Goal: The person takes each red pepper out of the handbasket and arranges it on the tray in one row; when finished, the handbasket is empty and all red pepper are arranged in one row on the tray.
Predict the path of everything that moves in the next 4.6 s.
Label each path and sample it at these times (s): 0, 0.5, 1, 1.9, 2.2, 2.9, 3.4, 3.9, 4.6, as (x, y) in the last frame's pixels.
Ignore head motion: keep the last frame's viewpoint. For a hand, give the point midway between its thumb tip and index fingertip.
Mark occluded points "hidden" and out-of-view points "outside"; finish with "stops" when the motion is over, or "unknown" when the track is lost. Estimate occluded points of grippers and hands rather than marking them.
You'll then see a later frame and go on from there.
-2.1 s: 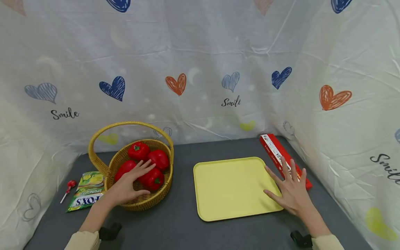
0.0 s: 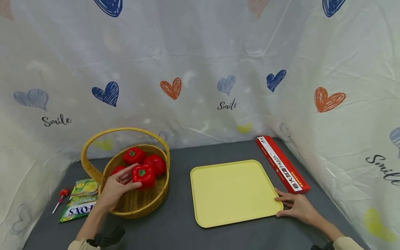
red bell pepper: (144, 176) (157, 178) (190, 177) (234, 162) (244, 158) (253, 159) stops
left hand: (137, 173) (150, 173) (184, 172) (231, 158) (242, 154) (251, 155) (253, 154) (254, 155) (234, 155)

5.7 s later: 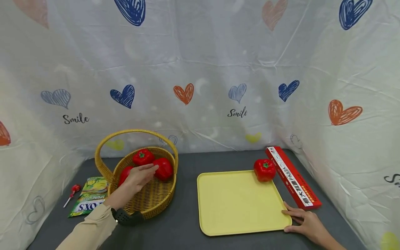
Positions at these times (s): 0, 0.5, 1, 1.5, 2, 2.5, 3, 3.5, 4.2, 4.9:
red bell pepper: (163, 169) (163, 168) (163, 168) (163, 170) (162, 171) (155, 172) (172, 177) (210, 177) (233, 171) (247, 169)
left hand: (153, 166) (151, 164) (151, 164) (157, 160) (158, 166) (150, 167) (167, 171) (208, 171) (232, 167) (245, 164)

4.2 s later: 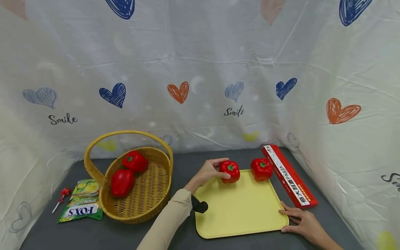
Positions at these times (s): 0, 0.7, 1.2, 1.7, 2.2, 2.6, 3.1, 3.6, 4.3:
red bell pepper: (229, 172) (243, 169) stops
red bell pepper: (123, 183) (123, 183) (123, 183) (123, 183) (123, 183) (123, 183) (121, 186) (123, 187) (142, 174)
left hand: (229, 167) (242, 164) (244, 165) (234, 160) (184, 170) (134, 163) (120, 171) (123, 174) (139, 167)

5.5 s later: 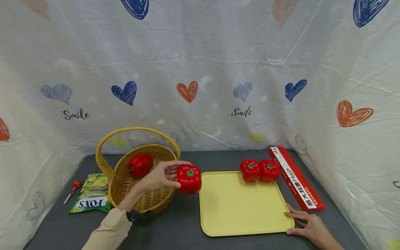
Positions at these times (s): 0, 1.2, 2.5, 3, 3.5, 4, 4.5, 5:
red bell pepper: (189, 179) (228, 173) (232, 173) stops
red bell pepper: (140, 165) (140, 165) (140, 165) (140, 165) (141, 167) (148, 166) (156, 167) (153, 171)
left hand: (185, 175) (226, 169) (228, 168) (195, 174) (140, 158) (140, 160) (153, 164) (156, 167)

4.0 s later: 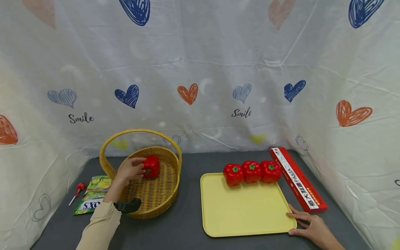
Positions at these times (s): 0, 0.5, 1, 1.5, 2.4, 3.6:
red bell pepper: (150, 167) (157, 168) (154, 172) (156, 172) (162, 171) (210, 186)
left hand: (142, 162) (155, 165) (158, 169) (157, 166) (157, 167) (205, 182)

